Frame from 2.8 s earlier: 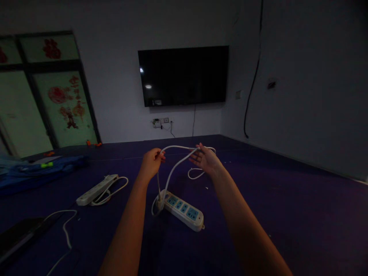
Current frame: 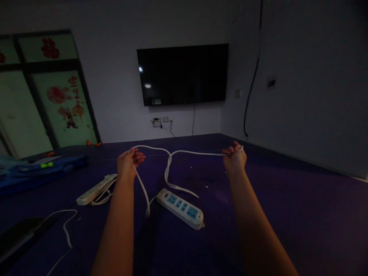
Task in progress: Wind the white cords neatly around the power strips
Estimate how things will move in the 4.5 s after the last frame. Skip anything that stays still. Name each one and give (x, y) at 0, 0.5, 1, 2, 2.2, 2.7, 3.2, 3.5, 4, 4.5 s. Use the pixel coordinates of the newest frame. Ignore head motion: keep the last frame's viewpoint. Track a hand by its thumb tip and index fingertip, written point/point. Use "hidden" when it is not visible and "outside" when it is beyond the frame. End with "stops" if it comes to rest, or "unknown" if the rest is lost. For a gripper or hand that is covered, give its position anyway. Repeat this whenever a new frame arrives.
left hand: (135, 149)/(137, 150) (121, 152)/(124, 151) (137, 143)/(141, 145) (143, 136)/(147, 139) (132, 141)/(137, 142) (159, 159)/(156, 142) (175, 160)/(182, 162) (173, 156)/(180, 158) (174, 157)/(177, 159) (165, 153)/(168, 154)
right hand: (238, 144)/(234, 143) (250, 149)/(245, 151) (224, 163)/(243, 160) (172, 183)/(167, 180) (173, 174)/(170, 175) (175, 167)/(172, 168) (176, 170)/(172, 170) (189, 148)/(183, 153) (185, 158)/(181, 157) (187, 146)/(187, 149)

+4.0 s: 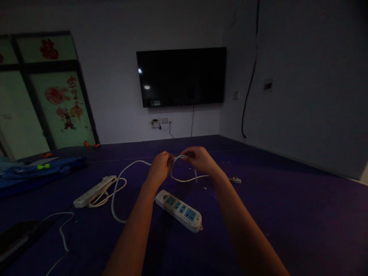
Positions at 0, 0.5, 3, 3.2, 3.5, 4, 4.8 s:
left hand: (173, 158)/(176, 160) (163, 154)/(166, 156) (116, 143)/(115, 143) (124, 142)/(121, 143) (144, 143)/(142, 143) (166, 149)/(166, 150) (164, 165)/(165, 161)
right hand: (184, 159)/(180, 159) (186, 148)/(186, 150) unknown

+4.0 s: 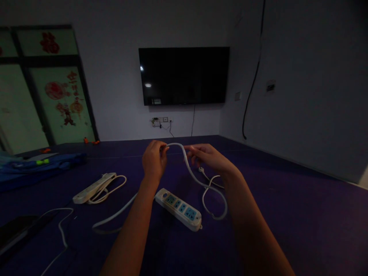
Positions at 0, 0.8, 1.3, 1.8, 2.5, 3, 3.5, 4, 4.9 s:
white power strip with blue sockets and cord: (179, 208) (178, 208) (179, 208) (179, 208) (180, 209) (179, 209) (183, 166) (181, 155) (167, 150)
left hand: (168, 146)/(167, 148) (165, 163)/(166, 159) (158, 157)/(152, 166) (168, 154)/(164, 161) (146, 151)/(143, 152) (143, 146)/(141, 151) (164, 150)/(159, 163) (183, 169)/(178, 154) (168, 160)/(169, 148)
right hand: (187, 148)/(180, 153) (223, 134)/(218, 133) (254, 159)/(254, 154) (205, 148)/(202, 152) (164, 199)/(164, 188) (168, 211)/(166, 195) (182, 154)/(186, 152) (182, 147)/(188, 138) (195, 141)/(186, 151)

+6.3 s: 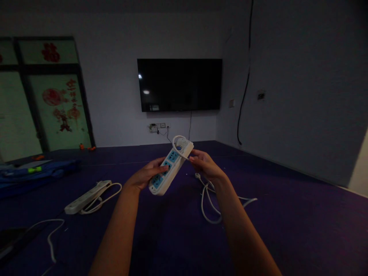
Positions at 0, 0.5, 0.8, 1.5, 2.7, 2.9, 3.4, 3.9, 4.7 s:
white power strip with blue sockets and cord: (171, 166) (166, 162) (168, 177) (170, 187) (160, 157) (168, 164) (174, 170) (172, 160) (173, 151)
left hand: (170, 171)/(175, 161) (167, 180)/(169, 150) (159, 202)/(175, 166) (164, 201)/(178, 182) (165, 172)/(161, 149) (166, 183)/(171, 155) (167, 175)/(183, 170) (176, 172)/(167, 153) (170, 169)/(165, 143)
right hand: (188, 159)/(182, 154) (190, 163)/(187, 164) (187, 174)/(191, 176) (184, 170)/(180, 173) (180, 157)/(180, 166) (184, 163)/(183, 169) (189, 162)/(185, 164) (179, 152)/(180, 158) (175, 154)/(178, 159)

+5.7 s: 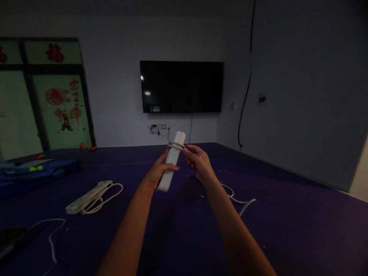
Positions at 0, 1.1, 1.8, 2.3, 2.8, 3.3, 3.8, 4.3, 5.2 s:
white power strip with blue sockets and cord: (172, 161) (182, 157) (183, 151) (180, 152) (175, 157) (174, 159) (179, 163) (179, 165) (184, 153)
left hand: (178, 169)/(175, 148) (185, 171)/(178, 151) (179, 171)/(176, 144) (177, 172)/(170, 141) (178, 176)/(168, 141) (182, 174)/(171, 144) (182, 178)/(185, 151) (174, 176)/(190, 165) (189, 179)/(169, 138)
right hand: (183, 150)/(184, 147) (188, 149)/(189, 153) (182, 147)/(187, 148) (183, 151)/(183, 149) (187, 153)/(188, 151) (189, 151)/(187, 146) (192, 152)/(184, 153) (191, 153)/(189, 158) (187, 147)/(187, 154)

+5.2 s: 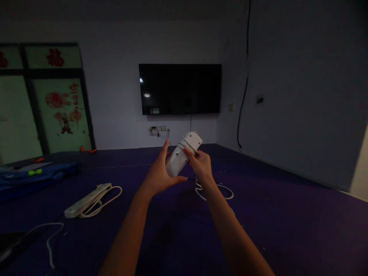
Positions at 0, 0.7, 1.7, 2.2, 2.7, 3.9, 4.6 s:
white power strip with blue sockets and cord: (182, 155) (176, 151) (177, 161) (182, 164) (180, 164) (175, 155) (169, 163)
left hand: (187, 180)/(167, 140) (176, 172)/(165, 144) (183, 176)/(180, 151) (180, 178)/(190, 166) (178, 173)/(188, 170) (176, 174)/(165, 145) (175, 175)/(160, 151)
right hand: (184, 149)/(185, 155) (182, 153)/(179, 153) (186, 152)/(188, 150) (193, 157)/(191, 160) (189, 154)/(189, 162) (175, 158)/(176, 158) (178, 157)/(178, 163)

